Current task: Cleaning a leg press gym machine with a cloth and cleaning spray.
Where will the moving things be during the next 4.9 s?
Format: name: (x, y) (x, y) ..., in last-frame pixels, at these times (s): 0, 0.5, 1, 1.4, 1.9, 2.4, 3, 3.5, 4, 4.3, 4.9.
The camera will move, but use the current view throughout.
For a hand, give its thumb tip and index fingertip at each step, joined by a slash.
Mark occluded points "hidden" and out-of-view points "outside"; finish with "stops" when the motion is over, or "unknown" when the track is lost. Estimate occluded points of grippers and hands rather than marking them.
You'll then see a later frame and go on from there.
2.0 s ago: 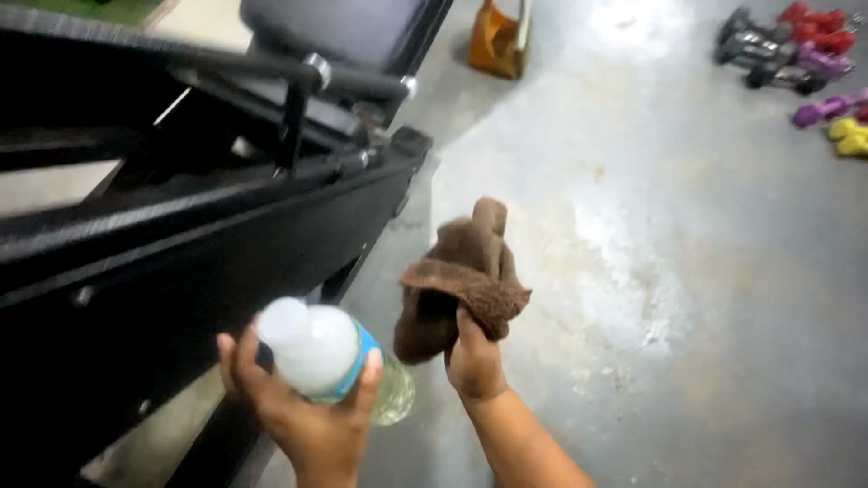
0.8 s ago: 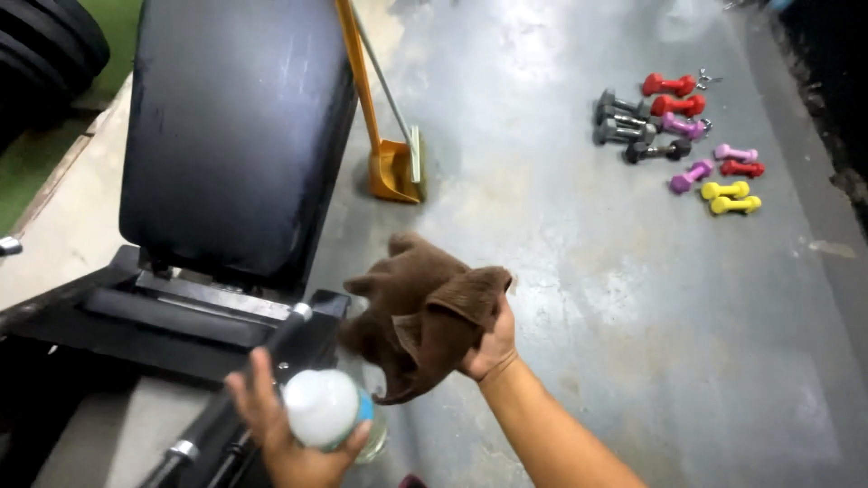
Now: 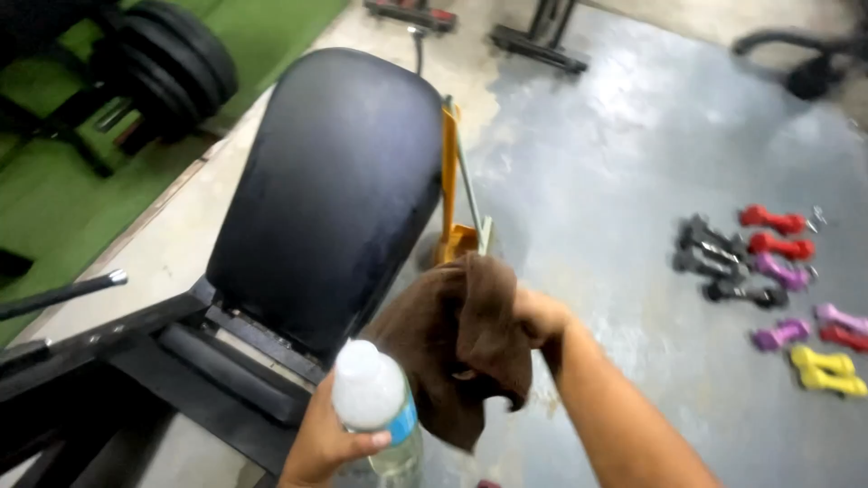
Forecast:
clear plastic bottle with blue label: (380, 413) (295, 313) (302, 265) (334, 204) (344, 185) (341, 193) (308, 194) (301, 212) (294, 185) (281, 174) (209, 208)
brown cloth: (454, 346) (399, 209) (377, 221) (391, 175) (402, 126) (408, 115) (405, 106) (342, 194) (368, 150) (366, 142) (359, 155)
left hand: (384, 437)/(376, 358) (332, 318)/(282, 287) (319, 254)/(296, 250) (352, 202)/(325, 205) (364, 181)/(337, 179) (358, 186)/(331, 193) (323, 184)/(300, 198) (320, 204)/(285, 208) (316, 180)/(280, 181) (304, 164)/(269, 174) (231, 200)/(194, 215)
right hand: (498, 300)/(469, 289) (417, 236)/(381, 186) (385, 196)/(382, 198) (394, 166)/(397, 166) (402, 112)/(413, 110) (396, 150)/(393, 133) (395, 134)/(385, 107) (349, 221)/(329, 219) (362, 175)/(343, 167) (368, 163)/(348, 159) (361, 174)/(340, 167)

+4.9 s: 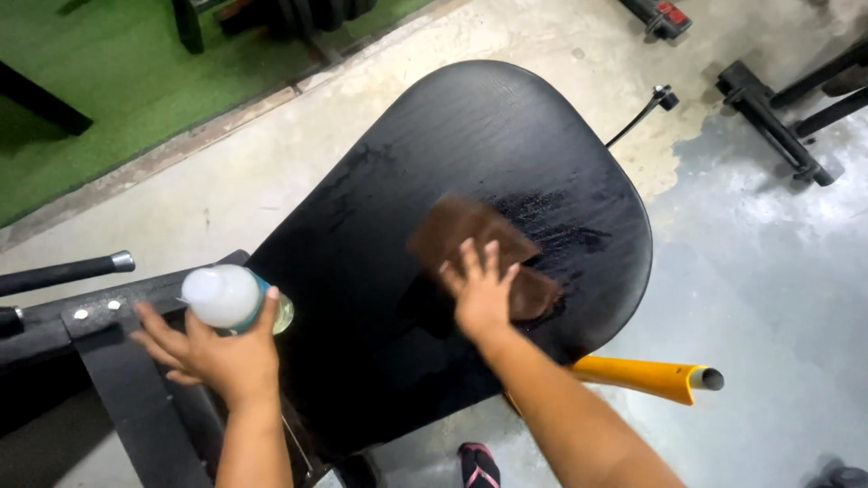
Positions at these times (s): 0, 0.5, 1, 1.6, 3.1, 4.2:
clear plastic bottle with blue label: (239, 301) (294, 354) (295, 413) (258, 456) outside (311, 450)
brown cloth: (481, 258) (586, 212) (425, 353) (474, 327) (311, 406) (403, 352)
left hand: (275, 298)/(213, 304) (325, 355)/(270, 344) (320, 417)/(274, 399) (283, 459)/(238, 443) (234, 486)/(189, 487) (335, 460)/(291, 435)
right hand: (471, 288)/(448, 259) (549, 245)/(544, 203) (418, 394)/(399, 376) (447, 366)/(441, 329) (301, 464)/(305, 444) (391, 398)/(375, 378)

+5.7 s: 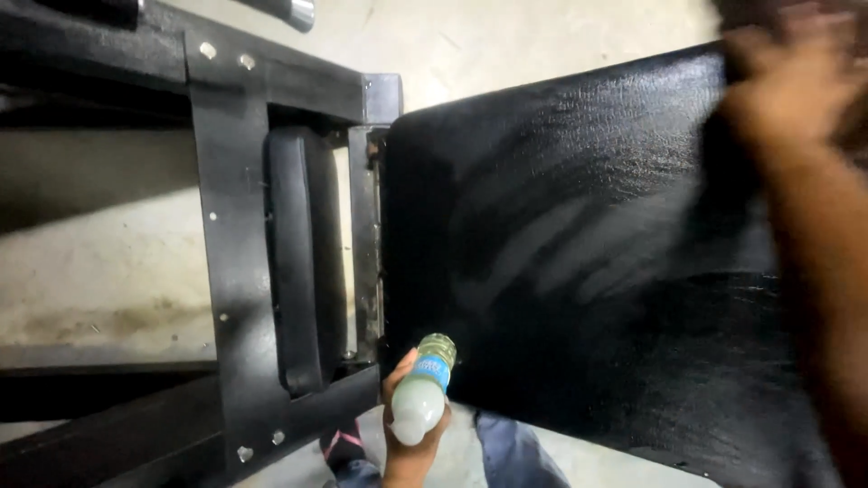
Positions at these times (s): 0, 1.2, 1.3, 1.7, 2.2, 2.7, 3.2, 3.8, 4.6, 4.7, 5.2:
clear plastic bottle with blue label: (425, 385) (437, 368) (454, 366) (572, 370) (697, 443) outside outside outside outside outside outside
brown cloth: (800, 47) outside outside (642, 266) outside (783, 421) outside outside outside outside outside
left hand: (441, 390)/(413, 364) (458, 382)/(424, 349) (477, 381)/(439, 347) (594, 397)/(561, 348) (713, 475)/(697, 414) outside outside outside outside outside outside
right hand: (737, 96)/(746, 43) outside outside (627, 321)/(596, 293) outside (773, 437)/(788, 386) outside outside outside outside outside

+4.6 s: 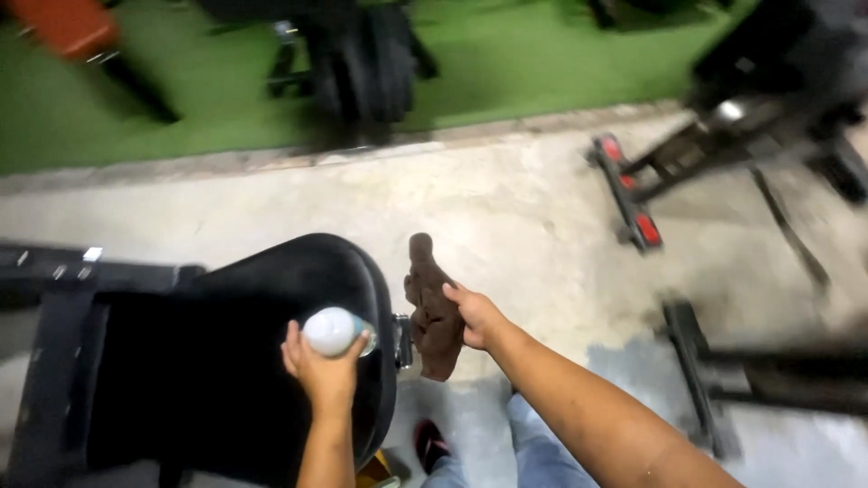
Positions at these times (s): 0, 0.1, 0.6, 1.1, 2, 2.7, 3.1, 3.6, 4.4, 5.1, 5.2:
clear plastic bottle with blue label: (338, 333) (335, 325) (345, 327) (285, 251) (208, 173) (8, 156) outside outside outside (84, 259) (104, 270)
brown cloth: (433, 306) (425, 289) (411, 223) (325, 150) (202, 116) (1, 108) outside outside outside outside outside
left hand: (368, 338)/(313, 327) (365, 327)/(314, 320) (372, 313)/(318, 337) (310, 234)/(247, 278) (223, 145)/(193, 202) (21, 126)/outside outside outside outside (74, 250)/(84, 270) (94, 262)/(104, 280)
right hand: (444, 283)/(429, 278) (435, 268)/(419, 266) (411, 195)/(393, 198) (318, 126)/(304, 137) (173, 93)/(170, 116) outside outside outside outside outside (29, 299)/(7, 320)

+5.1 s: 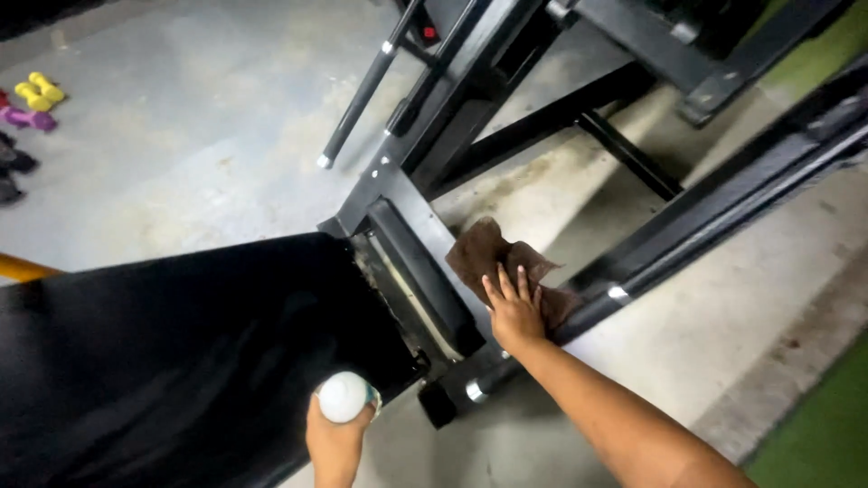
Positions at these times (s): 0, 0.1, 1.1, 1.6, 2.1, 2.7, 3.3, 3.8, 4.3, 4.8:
clear plastic bottle with blue label: (349, 399) (354, 391) (395, 391) (388, 394) (374, 398) (391, 417) (390, 427) (387, 433) (382, 441) (382, 441)
brown cloth: (505, 271) (485, 276) (445, 308) (456, 335) (435, 330) (418, 333) (411, 329) (411, 273) (467, 302) (528, 317)
small black rectangular seat pad: (423, 275) (423, 275) (395, 271) (404, 295) (396, 294) (381, 296) (381, 293) (423, 313) (412, 314) (255, 313)
left hand: (373, 404)/(344, 384) (374, 396)/(350, 379) (408, 404)/(387, 386) (400, 404)/(376, 385) (388, 413)/(365, 392) (406, 436)/(377, 411) (403, 448)/(374, 419) (394, 377)/(412, 386) (400, 382)/(418, 371) outside/(188, 432)
right hand: (489, 311)/(481, 278) (473, 307)/(467, 279) (429, 327)/(435, 308) (449, 356)/(454, 335) (425, 373)/(429, 331) (401, 368)/(415, 339) (386, 372)/(406, 332) (399, 293)/(417, 268) (422, 277)/(448, 240) (443, 216)/(485, 175)

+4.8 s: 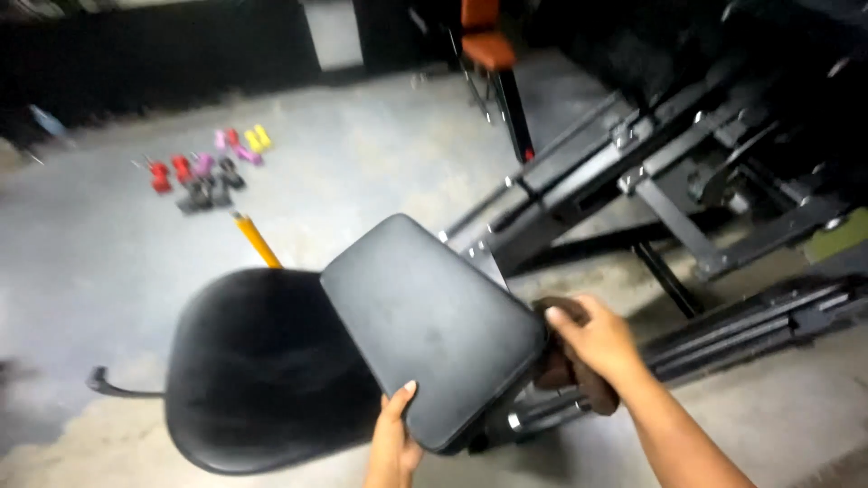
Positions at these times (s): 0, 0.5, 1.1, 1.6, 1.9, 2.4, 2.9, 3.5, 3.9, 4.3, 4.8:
brown cloth: (575, 355) (380, 340) (417, 318) (423, 283) (570, 1) (467, 123) (434, 309) (598, 213) (555, 270) (496, 327) (470, 314)
small black rectangular seat pad: (431, 329) (428, 313) (471, 291) (508, 300) (534, 294) (489, 262) (434, 214) (511, 237) (515, 220) (432, 215) (346, 221)
left hand: (409, 386)/(407, 373) (389, 417)/(363, 360) (425, 422)/(394, 351) (451, 425)/(418, 345) (455, 435)/(422, 338) (420, 393)/(392, 312) (404, 344)/(376, 279) (478, 346)/(449, 292) (483, 343)/(451, 279) (427, 332)/(406, 284) (368, 356)/(325, 308)
right hand: (554, 314)/(569, 302) (387, 455)/(361, 402) (410, 427)/(381, 369) (433, 366)/(416, 298) (533, 64)/(546, 6) (474, 226)/(453, 166) (456, 402)/(424, 360) (582, 276)/(578, 233) (541, 347)/(533, 292) (464, 432)/(456, 366) (442, 400)/(431, 342)

